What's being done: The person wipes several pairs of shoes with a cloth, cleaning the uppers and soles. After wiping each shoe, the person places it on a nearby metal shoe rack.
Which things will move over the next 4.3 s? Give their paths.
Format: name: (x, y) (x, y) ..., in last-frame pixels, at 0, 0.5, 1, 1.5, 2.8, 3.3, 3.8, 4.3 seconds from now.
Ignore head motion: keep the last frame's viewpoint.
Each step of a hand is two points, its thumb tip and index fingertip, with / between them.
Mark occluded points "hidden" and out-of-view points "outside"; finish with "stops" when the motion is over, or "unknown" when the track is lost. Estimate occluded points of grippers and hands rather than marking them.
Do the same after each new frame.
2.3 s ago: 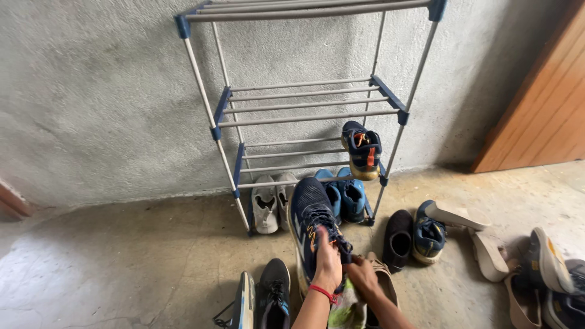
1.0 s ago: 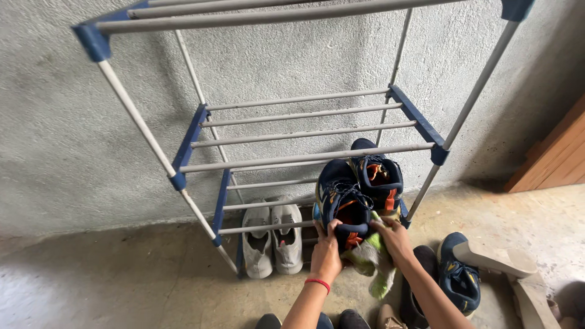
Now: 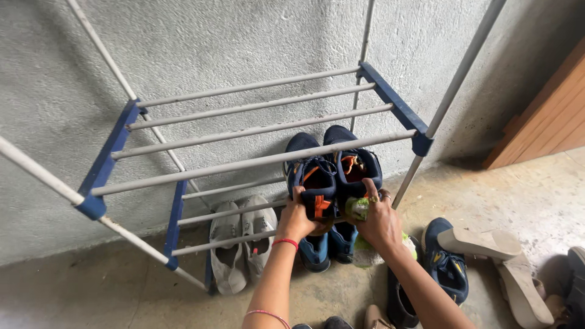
navy sneaker with orange heel tab: (311, 175) (309, 176) (310, 197) stops
navy sneaker with yellow accents: (303, 326) (303, 326) (303, 326) (303, 326) outside outside (322, 295) (304, 289)
green and white cloth: (366, 233) (371, 234) (391, 325) outside outside outside outside outside
left hand: (325, 224)/(301, 188) (319, 223)/(286, 182) outside/(296, 286) outside outside outside outside outside
right hand: (346, 218)/(367, 176) (352, 221)/(366, 173) (382, 306)/(397, 277) outside outside outside outside outside

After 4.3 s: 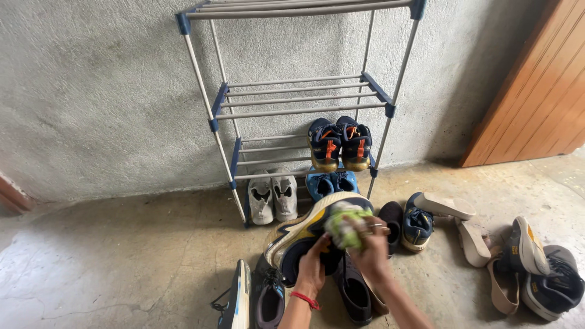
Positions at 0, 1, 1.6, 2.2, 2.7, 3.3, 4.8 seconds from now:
navy sneaker with yellow accents: (311, 236) (312, 226) (325, 211) (319, 211) (312, 204) (312, 219) (318, 215)
green and white cloth: (346, 227) (348, 208) (389, 191) (349, 204) (349, 240) (347, 242) (378, 188)
left hand: (326, 236)/(329, 240) (334, 235)/(341, 232) (293, 213)/(317, 207) (291, 221)/(315, 213) (282, 219)/(304, 208) (285, 222)/(307, 214) (319, 226)/(325, 223)
right hand: (348, 242)/(348, 219) (349, 211)/(332, 202) (389, 202)/(394, 178) (346, 233)/(344, 195) (361, 237)/(354, 230) (350, 239)/(348, 223) (379, 206)/(367, 187)

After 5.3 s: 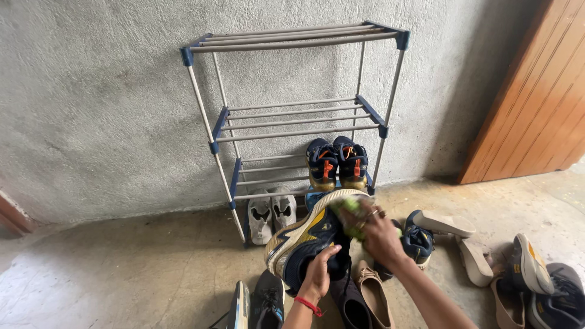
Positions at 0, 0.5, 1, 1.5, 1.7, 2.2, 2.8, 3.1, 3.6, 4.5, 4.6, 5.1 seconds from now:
navy sneaker with yellow accents: (314, 238) (314, 246) (320, 243) (328, 230) (322, 230) (314, 238) (323, 244) (322, 257) (325, 284) (323, 302) (323, 305) (317, 298)
green and white cloth: (351, 218) (335, 233) (381, 213) (364, 191) (346, 225) (329, 249) (365, 271) (348, 302) (332, 284) (352, 297) (354, 299) (352, 278)
left hand: (334, 248)/(339, 246) (337, 260)/(345, 257) (332, 254)/(338, 250) (313, 233)/(323, 227) (298, 232)/(316, 225) (296, 239)/(318, 235) (291, 243)/(316, 237) (347, 248)/(341, 264) (302, 272)/(312, 282) (333, 321)/(327, 318) outside/(333, 326) (336, 322)/(328, 314)
right hand: (369, 231)/(362, 222) (340, 248)/(319, 232) (377, 232)/(376, 207) (370, 217)/(361, 182) (353, 255)/(340, 221) (343, 269)/(328, 251) (364, 280)/(361, 252) (353, 292)/(349, 268) (353, 300)/(327, 279) (353, 293)/(354, 274) (357, 296)/(363, 278) (355, 275)/(365, 260)

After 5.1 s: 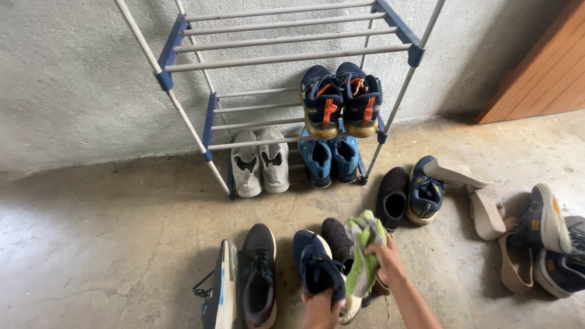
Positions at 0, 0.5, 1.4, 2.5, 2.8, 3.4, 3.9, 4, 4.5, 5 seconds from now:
navy sneaker with yellow accents: (320, 271) (334, 269) (317, 234) (316, 250) (321, 262) (339, 287) (308, 235) (303, 226) (298, 217) (309, 215)
green and white cloth: (364, 253) (359, 253) (334, 244) (333, 242) (339, 244) (389, 270) (345, 256) (338, 261) (343, 265) (341, 230)
left hand: (342, 300)/(332, 289) (327, 250)/(334, 255) (303, 220)/(310, 223) (315, 235)/(323, 235) (323, 249)/(329, 249) (341, 278)/(336, 276) (311, 241)/(329, 242) (304, 232)/(315, 224) (292, 226)/(306, 215) (330, 239)/(333, 232)
right hand: (367, 251)/(379, 230) (367, 247)/(349, 236) (328, 267)/(332, 234) (343, 258)/(334, 246) (349, 249)/(336, 237) (333, 267)/(347, 262) (332, 263)/(335, 240) (325, 272)/(326, 244) (355, 270)/(337, 239) (350, 234)/(327, 218)

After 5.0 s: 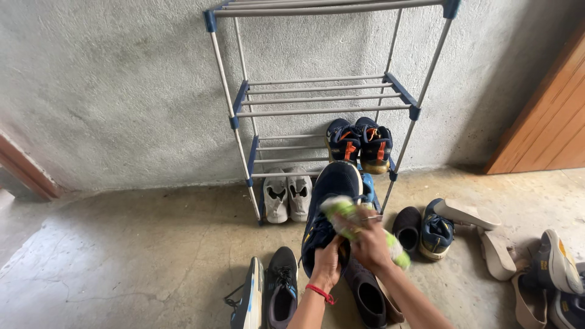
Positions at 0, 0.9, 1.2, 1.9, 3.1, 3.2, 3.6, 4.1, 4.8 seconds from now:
navy sneaker with yellow accents: (329, 215) (321, 228) (340, 222) (341, 221) (325, 213) (326, 214) (309, 215) (344, 235) (314, 229)
green and white cloth: (352, 222) (358, 196) (345, 220) (380, 188) (350, 201) (351, 191) (352, 268) (382, 291) (377, 291)
left hand: (344, 231)/(346, 229) (350, 248)/(349, 247) (356, 256)/(357, 245) (353, 223)/(351, 215) (312, 214)/(325, 211) (315, 212)/(334, 208) (295, 205)/(317, 196) (361, 229)/(348, 251) (341, 218)/(333, 235)
right hand: (358, 227)/(343, 212) (354, 190)/(341, 183) (310, 241)/(314, 234) (378, 186)/(381, 175) (347, 214)/(340, 199) (350, 206)/(344, 188) (338, 269)/(343, 245) (365, 237)/(374, 227) (351, 265)/(352, 222)

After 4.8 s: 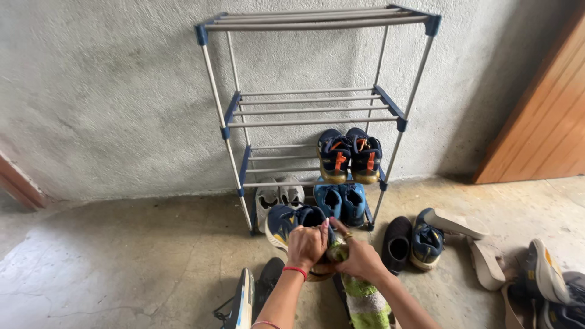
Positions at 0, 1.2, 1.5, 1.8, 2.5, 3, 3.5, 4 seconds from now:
navy sneaker with yellow accents: (300, 233) (267, 164) (267, 166) (268, 160) (258, 156) stops
green and white cloth: (363, 294) (277, 196) (274, 195) (282, 187) (306, 180) (347, 203) (359, 229) (358, 237)
left hand: (327, 222)/(319, 239) (250, 136)/(240, 114) (253, 132)/(240, 113) (254, 132)/(240, 112) (271, 176)/(261, 159) (295, 207)/(286, 187) (306, 220)/(297, 197) (319, 236)/(307, 207)
right hand: (337, 269)/(339, 226) (258, 177)/(269, 161) (257, 174)/(267, 160) (262, 172)/(267, 152) (289, 169)/(287, 154) (332, 187)/(329, 167) (342, 209)/(336, 187) (354, 219)/(350, 196)

